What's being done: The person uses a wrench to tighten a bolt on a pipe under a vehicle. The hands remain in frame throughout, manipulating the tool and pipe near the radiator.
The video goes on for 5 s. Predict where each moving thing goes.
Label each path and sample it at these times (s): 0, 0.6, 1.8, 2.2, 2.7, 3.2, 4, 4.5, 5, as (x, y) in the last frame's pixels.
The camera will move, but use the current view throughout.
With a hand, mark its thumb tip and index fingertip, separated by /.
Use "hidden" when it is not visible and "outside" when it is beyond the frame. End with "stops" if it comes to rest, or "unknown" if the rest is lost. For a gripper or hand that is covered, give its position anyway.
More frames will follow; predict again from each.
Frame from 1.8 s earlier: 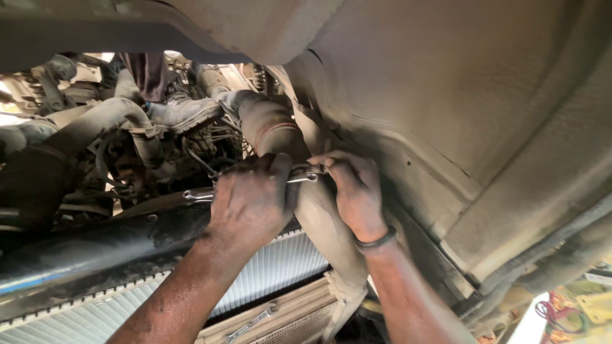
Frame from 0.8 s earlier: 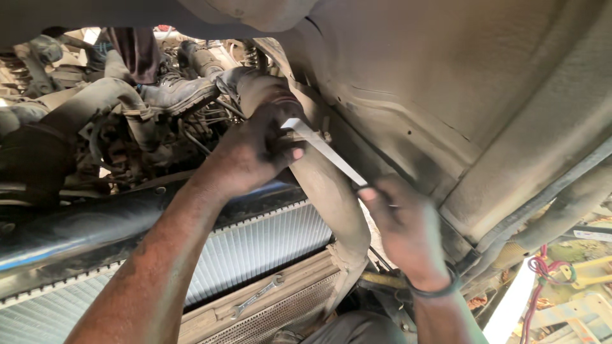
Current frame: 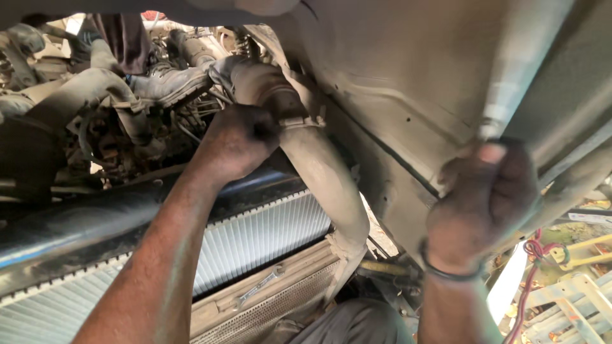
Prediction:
long silver ring wrench: (507, 86) hidden (304, 71) (295, 82) (296, 73) (297, 73) (284, 65) stops
metal hose clamp: (298, 122) (296, 127) (283, 97) (282, 95) (282, 88) (280, 88) (277, 82) stops
left hand: (280, 140)/(275, 136) (265, 136)/(271, 135) (270, 111)/(263, 112) (266, 104)/(258, 102) (266, 89)/(262, 88) (264, 101)/(254, 96) (260, 124)/(250, 107) (260, 122)/(254, 110) (255, 122)/(249, 111)
right hand: (436, 163)/(436, 158) (418, 171)/(414, 163) (319, 113)/(317, 107) (311, 109)/(312, 103) (308, 104)/(307, 94) (310, 101)/(303, 89) (306, 102)/(305, 101) (302, 100)/(296, 93) (310, 97)/(303, 91)

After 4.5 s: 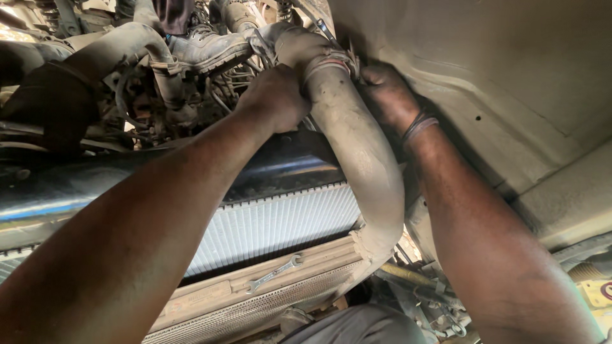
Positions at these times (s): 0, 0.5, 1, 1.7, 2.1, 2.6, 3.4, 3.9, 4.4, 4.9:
long silver ring wrench: (337, 46) (337, 46) (344, 41) (345, 33) (336, 37) (342, 45) (346, 55) (349, 59) (346, 57) (341, 52)
metal hose clamp: (327, 63) (325, 60) (322, 59) (321, 56) (318, 56) (317, 61) (316, 59) (315, 56) (320, 57) (326, 64)
left hand: (300, 104)/(295, 90) (294, 103)/(289, 90) (296, 99)/(292, 87) (285, 90)/(283, 86) (290, 94)/(289, 85) (286, 105)/(284, 89) (290, 98)/(282, 80) (289, 97)/(288, 79) (294, 96)/(293, 85) (294, 108)/(290, 101)
right hand: (347, 86)/(342, 78) (356, 84)/(350, 76) (352, 69)/(360, 68) (348, 68)/(353, 68) (354, 71)/(341, 73) (358, 68)/(347, 74) (346, 79)/(340, 78) (346, 72)/(339, 75) (353, 77)/(341, 70) (355, 89)/(350, 68)

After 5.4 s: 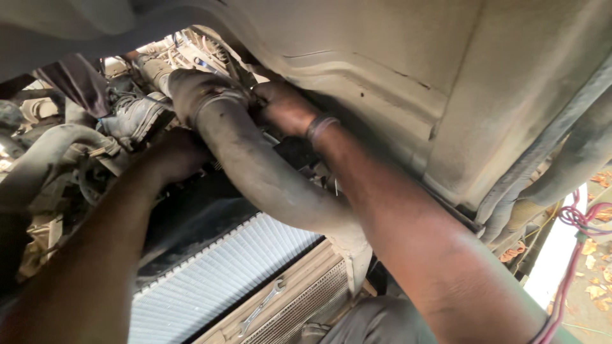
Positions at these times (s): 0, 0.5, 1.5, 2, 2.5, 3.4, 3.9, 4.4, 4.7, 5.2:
long silver ring wrench: (232, 81) (222, 81) (228, 82) (215, 80) (224, 79) (225, 82) (231, 80) (222, 76) stops
small metal spanner: hidden hidden (157, 100) hidden hidden hidden hidden hidden (168, 184) (180, 164)
left hand: (217, 154)/(210, 156) (215, 152)/(213, 151) (217, 146)/(194, 137) (201, 149)/(183, 140) (202, 144)/(184, 129) (197, 107)/(187, 112) (200, 107)/(188, 107) (212, 98)/(193, 74) (211, 101)/(208, 80) (218, 99)/(218, 85)
right hand: (270, 112)/(253, 100) (256, 113)/(253, 106) (265, 112)/(243, 102) (257, 115)/(242, 104) (260, 108)/(240, 96) (267, 114)/(246, 99) (262, 114)/(246, 99) (242, 105)/(251, 105) (245, 109)/(258, 111) (239, 109)/(241, 99)

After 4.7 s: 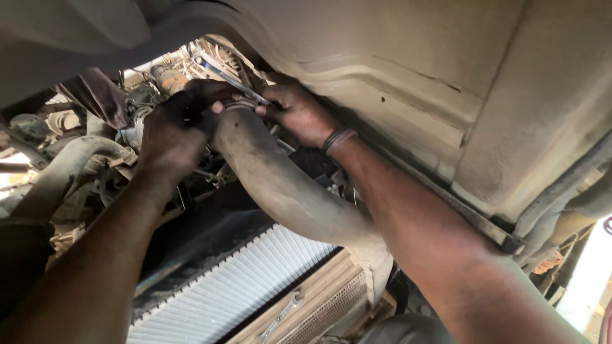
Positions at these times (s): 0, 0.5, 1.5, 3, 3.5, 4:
small metal spanner: (182, 191) (193, 171) (201, 165) (200, 162) hidden hidden
left hand: (222, 107)/(219, 85) (228, 104)/(229, 90) (226, 98)/(222, 87) (237, 105)/(241, 89) (240, 101)/(243, 91) (231, 101)/(241, 88)
right hand: (258, 112)/(271, 113) (251, 113)/(253, 102) (246, 105)/(256, 95) (260, 123)/(260, 110) (259, 120)/(263, 109) (264, 118)/(263, 112)

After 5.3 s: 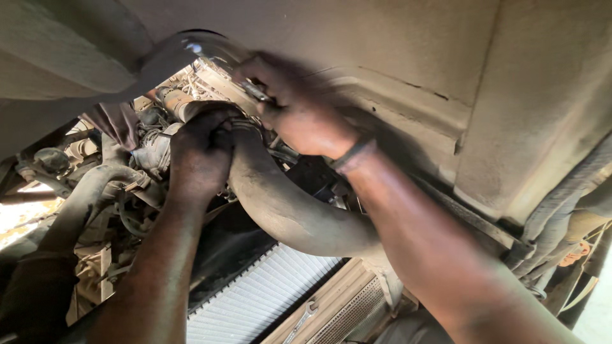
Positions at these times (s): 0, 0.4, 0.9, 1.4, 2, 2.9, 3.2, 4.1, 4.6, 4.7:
long silver ring wrench: (232, 72) (318, 98) (322, 108) (323, 118) (321, 136) (316, 136) (323, 136) (311, 143) (308, 163) (300, 165)
metal hose clamp: (243, 124) (248, 123) (255, 122) (258, 121) (255, 123) (249, 127) (253, 119) hidden hidden hidden
left hand: (224, 124)/(233, 110) (230, 121)/(237, 110) (249, 108)/(260, 100) (249, 113)/(258, 107) (251, 120)/(256, 113) (230, 120)/(247, 116) (231, 117)/(250, 107) (246, 123)/(257, 114) stops
right hand: (260, 105)/(244, 79) (297, 109)/(298, 105) (324, 104)/(313, 107) (336, 118)/(322, 111) (344, 134)/(332, 135) (340, 140)/(324, 148) (346, 140)/(332, 140) (331, 163)/(318, 152) (306, 197)/(304, 163) (292, 207)/(294, 164)

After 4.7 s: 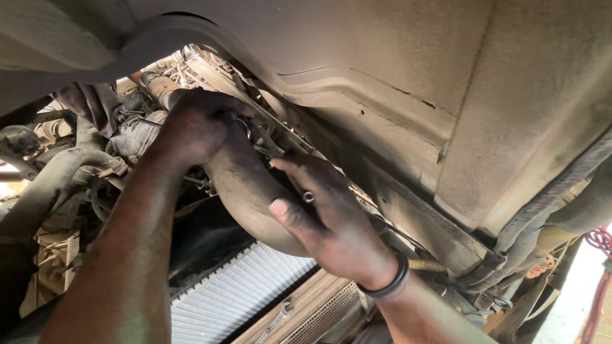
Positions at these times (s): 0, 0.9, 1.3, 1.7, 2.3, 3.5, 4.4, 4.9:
long silver ring wrench: (284, 162) (251, 155) (233, 151) (238, 161) (276, 195) (266, 227) (250, 165) (258, 132)
small metal spanner: (194, 181) hidden hidden hidden (138, 136) (203, 171) (206, 177) (206, 177)
metal hose clamp: hidden hidden hidden hidden (244, 134) (218, 165) (226, 164) (226, 163)
left hand: (233, 113)/(249, 109) (235, 121)/(248, 113) (243, 116)/(249, 111) (237, 115)/(244, 101) (229, 148)/(226, 125) (219, 173)/(218, 163) (225, 179)/(223, 171) (225, 182)/(221, 174)
right hand: (273, 206)/(277, 161) (203, 200)/(194, 181) (225, 195)/(209, 194) (231, 208)/(222, 191) (264, 225)/(261, 191) (236, 226)/(244, 214) (193, 104)/(257, 179) (207, 50)/(253, 149)

